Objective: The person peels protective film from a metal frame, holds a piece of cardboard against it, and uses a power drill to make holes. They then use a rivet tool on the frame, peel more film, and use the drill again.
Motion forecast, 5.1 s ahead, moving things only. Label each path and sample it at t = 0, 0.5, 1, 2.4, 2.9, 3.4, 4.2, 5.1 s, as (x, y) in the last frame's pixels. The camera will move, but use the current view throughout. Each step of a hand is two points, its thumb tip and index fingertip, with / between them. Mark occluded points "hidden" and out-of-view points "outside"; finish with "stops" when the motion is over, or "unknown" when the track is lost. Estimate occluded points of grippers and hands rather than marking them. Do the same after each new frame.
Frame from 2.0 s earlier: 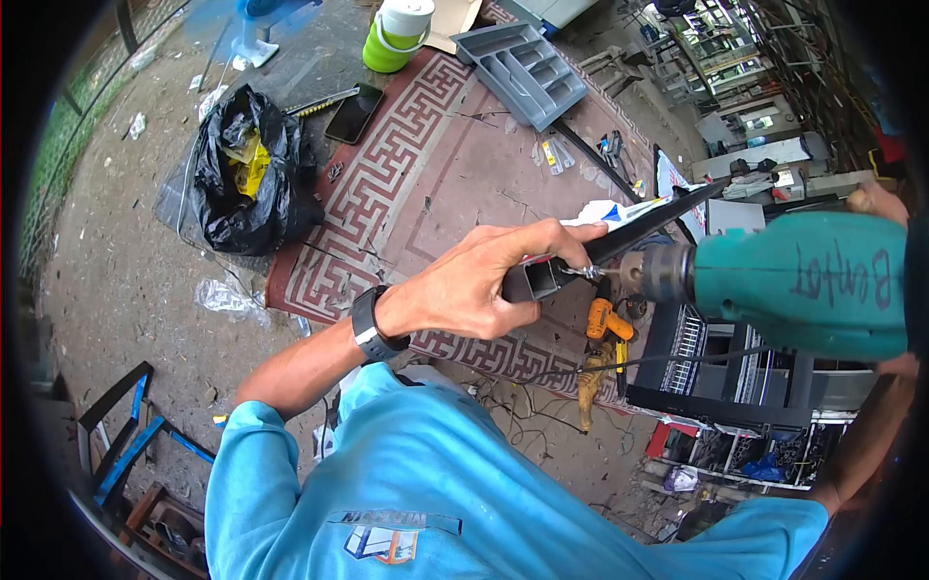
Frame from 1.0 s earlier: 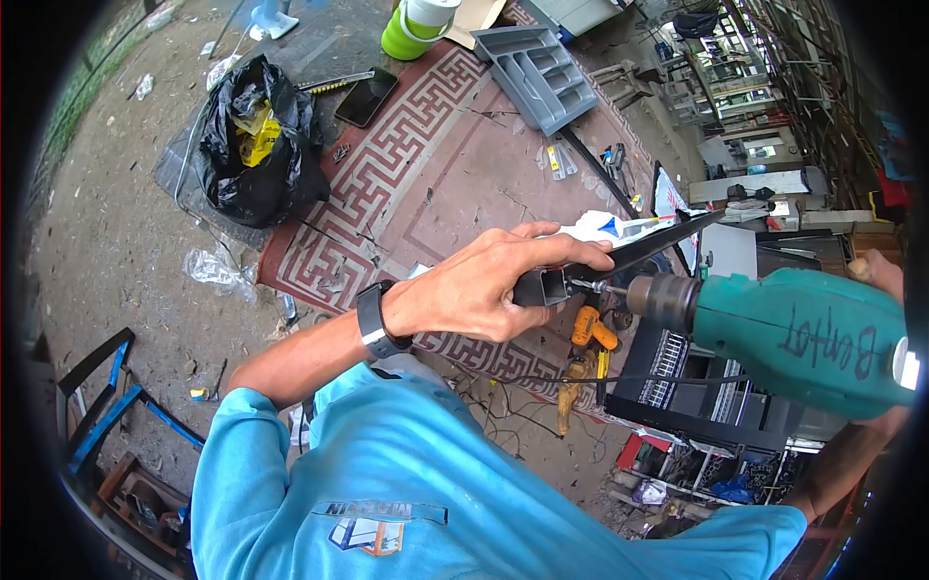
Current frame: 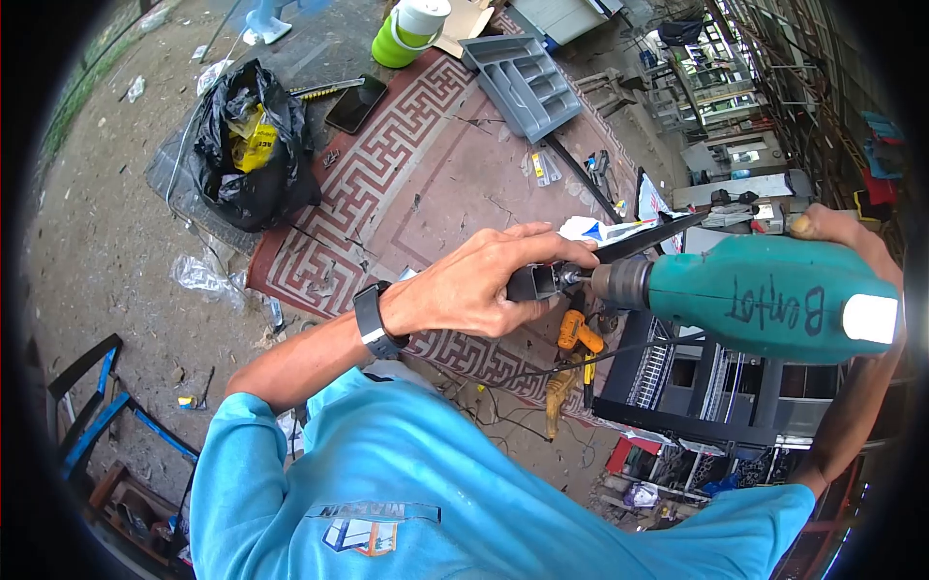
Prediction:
black metal framed panel: (617, 248) (630, 257) (630, 257) (584, 231) (543, 210) (519, 209) (526, 216) (619, 291)
green power drill: (762, 297) (762, 307) (767, 308) (524, 330) (522, 337) stops
left hand: (547, 306)/(592, 263) (555, 311)/(590, 271) (559, 312)/(591, 272) (496, 293)/(421, 197) (476, 240)/(450, 198) (504, 246)/(475, 218) (482, 257)/(452, 229) (547, 311)/(541, 258)
right hand: (815, 276)/(800, 216) (799, 299)/(797, 243) (816, 355)/(795, 221) (507, 358)/(534, 332) (616, 259)/(615, 255) (611, 251)/(611, 252) (618, 256)/(616, 253) (707, 280)/(727, 244)

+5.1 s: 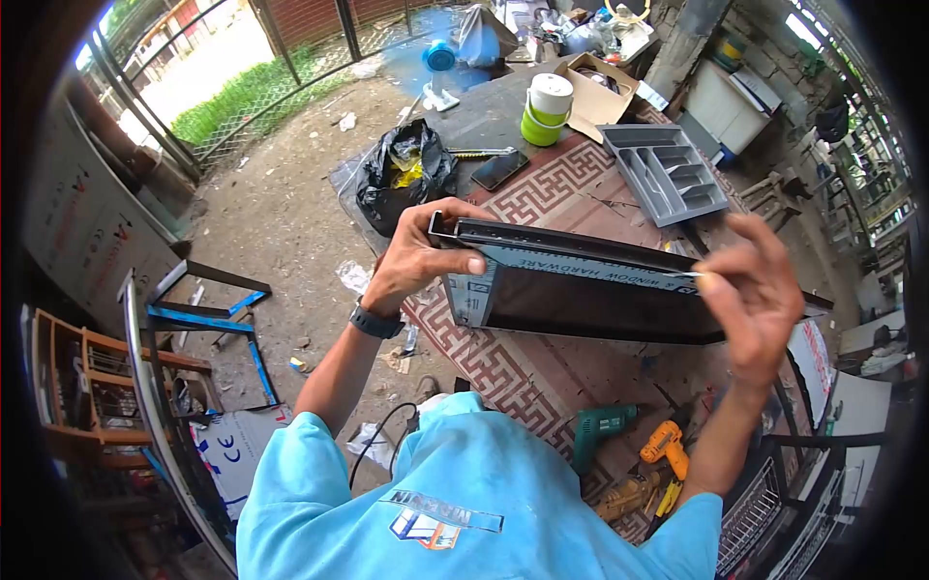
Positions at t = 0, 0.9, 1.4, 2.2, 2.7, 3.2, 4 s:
black metal framed panel: (602, 294) (509, 293) (628, 325) (620, 343) (509, 297) (492, 249) (482, 228)
yellow hand riveter: (668, 501) (668, 501) (668, 501) (697, 504) (731, 416) (539, 241) (521, 230)
left hand: (485, 269)/(488, 220) (487, 257)/(480, 205) (463, 224)/(459, 188) (474, 228)/(474, 225) (472, 254)/(494, 225) (472, 256)/(500, 221) (473, 245)/(495, 215)
right hand: (716, 276)/(734, 211) (491, 210)/(456, 147) (706, 496)/(704, 487) (691, 512)/(692, 508) (722, 457)/(747, 418) (498, 262)/(568, 287) (477, 235)/(549, 268)

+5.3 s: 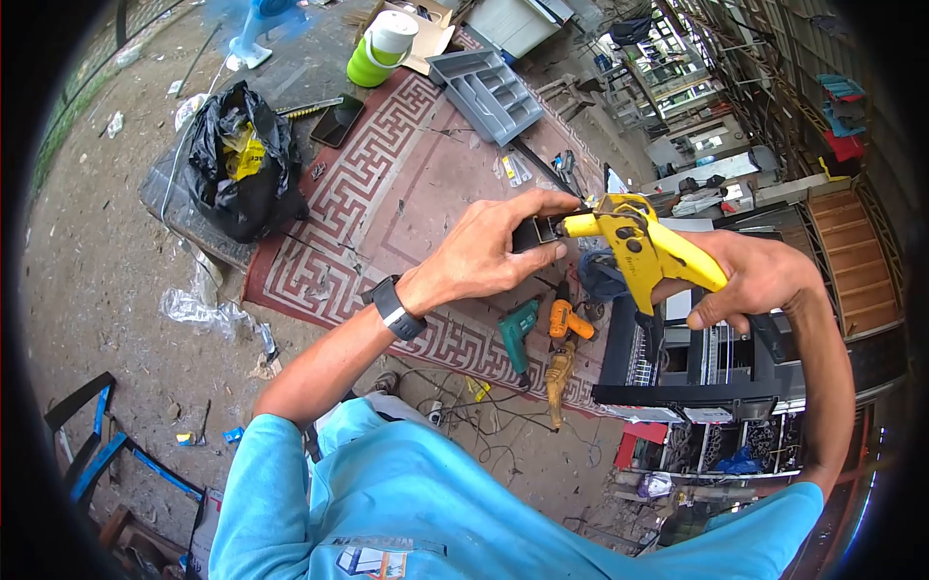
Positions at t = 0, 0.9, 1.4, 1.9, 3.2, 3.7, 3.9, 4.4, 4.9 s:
black metal framed panel: (540, 229) (531, 225) (530, 223) (533, 233) (539, 257) (550, 252) (552, 254) (542, 234) (532, 202)
yellow hand riveter: (650, 254) (635, 233) (639, 241) (644, 252) (638, 287) (642, 302) (641, 293) (640, 267) (620, 247)
left hand: (559, 254)/(571, 211) (558, 241)/(548, 207) (555, 237)/(542, 210) (557, 250)/(542, 223) (565, 277)/(556, 243) (575, 277)/(610, 213) (569, 276)/(593, 229) (563, 248)/(584, 202) (552, 219)/(569, 175)
right hand: (696, 324)/(653, 264) (611, 296)/(608, 266) (654, 305)/(642, 265) (644, 317)/(638, 307) (614, 348)/(617, 332) (639, 390)/(614, 333) (640, 401)/(619, 342) (623, 363)/(621, 351) (597, 329)/(601, 326)

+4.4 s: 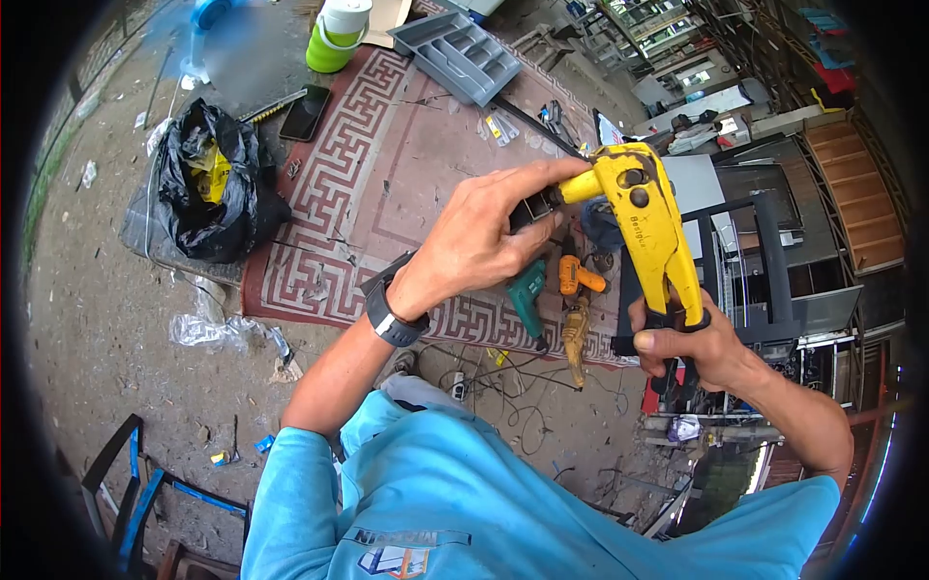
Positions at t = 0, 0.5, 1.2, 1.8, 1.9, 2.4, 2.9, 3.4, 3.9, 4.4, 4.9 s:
black metal framed panel: (534, 207) (517, 172) (599, 206) (591, 189) (568, 179) (610, 203) (589, 180) (598, 168) (560, 213) (557, 228) (612, 195)
green power drill: (525, 293) (525, 293) (525, 293) (525, 293) (525, 293) (523, 288) (609, 293) (777, 243) (808, 244) (794, 290) (764, 222)
yellow hand riveter: (650, 232) (622, 212) (497, 458) (605, 328) (605, 307) (600, 314) stops
left hand: (560, 220)/(578, 165) (543, 188)/(555, 135) (529, 190)/(522, 169) (553, 193)/(516, 136) (505, 195)/(454, 129) (545, 222)/(521, 176) (530, 220)/(525, 162) (533, 211)/(533, 153) (546, 290)/(545, 270) (547, 321)/(560, 294) (564, 269)/(592, 224)
right hand: (641, 344)/(638, 326) (609, 307)/(613, 300) (502, 469)/(507, 478) (603, 331)/(605, 341) (599, 308)/(615, 308) (508, 313)/(543, 277) (620, 327)/(618, 290) (810, 304)/(829, 210) (832, 220)/(820, 143) (814, 241)/(802, 152) (814, 250)/(804, 143)

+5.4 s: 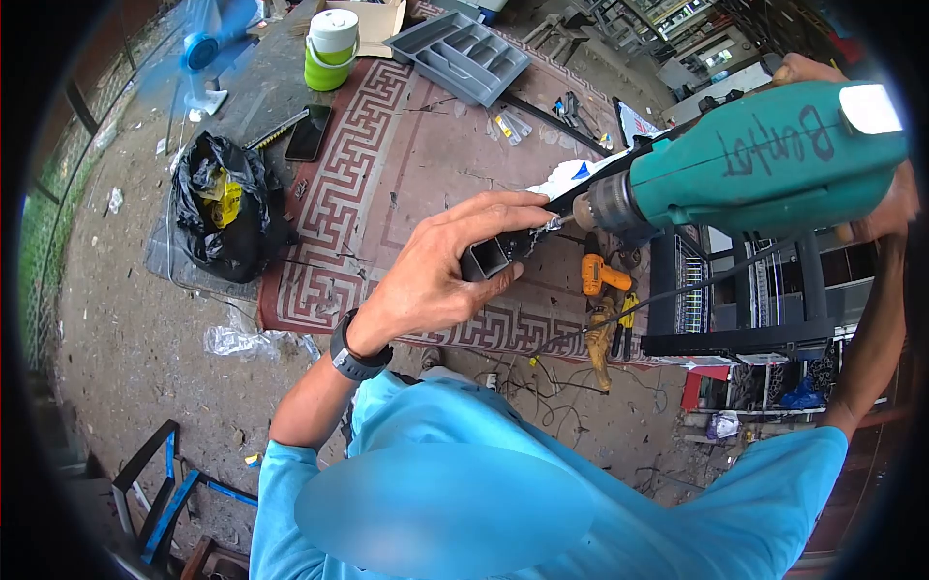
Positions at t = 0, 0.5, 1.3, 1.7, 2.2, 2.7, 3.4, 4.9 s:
black metal framed panel: (559, 203) (553, 190) (529, 183) (534, 175) (553, 190) (545, 235) (586, 198) (571, 167)
green power drill: (755, 162) (751, 152) (760, 175) (761, 189) (741, 176) (721, 168) (627, 326) (552, 305)
left hand: (510, 272)/(548, 220) (506, 265)/(537, 213) (515, 241)/(512, 184) (515, 237)/(509, 182) (529, 259)/(521, 205) (535, 277)/(533, 225) (503, 237)/(487, 182) (495, 210)/(444, 167)
right hand: (827, 241)/(789, 96) (818, 237)/(780, 95) (825, 223)/(781, 78) (829, 239)/(789, 92) (839, 242)/(772, 76) (827, 254)/(748, 107) (615, 378)/(644, 305) (600, 186)/(602, 182)

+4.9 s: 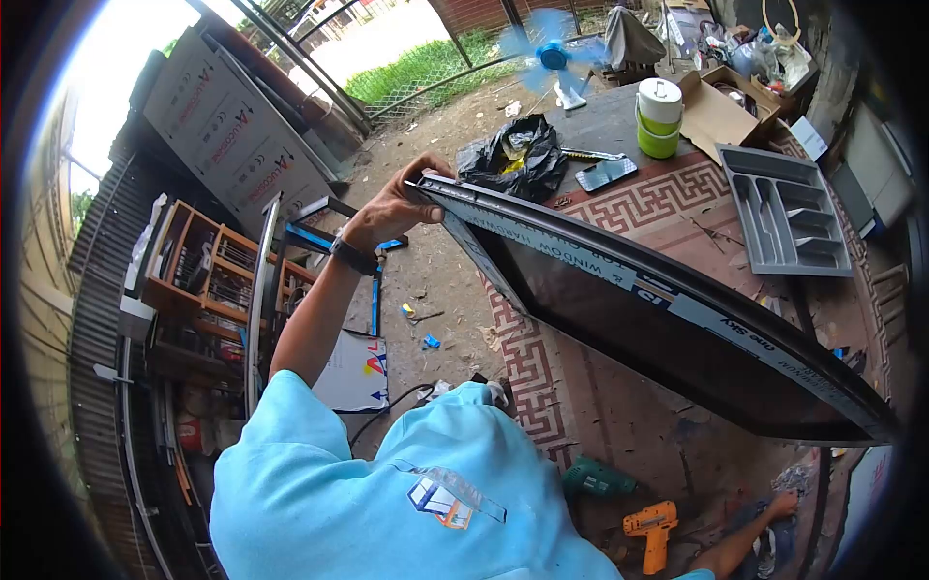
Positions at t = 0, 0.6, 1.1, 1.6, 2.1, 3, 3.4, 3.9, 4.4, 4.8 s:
black metal framed panel: (653, 326) (634, 315) (551, 273) (513, 261) (458, 265) (494, 313) (622, 363) (677, 344) (588, 357) (454, 296)
left hand: (443, 216)/(450, 176) (445, 218)/(441, 191) (438, 227)/(442, 195) (433, 223)/(461, 178) (448, 212)/(470, 186) (453, 207)/(467, 166) (438, 177)/(456, 174) (447, 155)/(464, 154) (444, 186)/(458, 177) (417, 188)/(437, 174)
right hand: (790, 488)/(796, 487) (785, 495)/(789, 498) (778, 511)/(782, 515) unknown

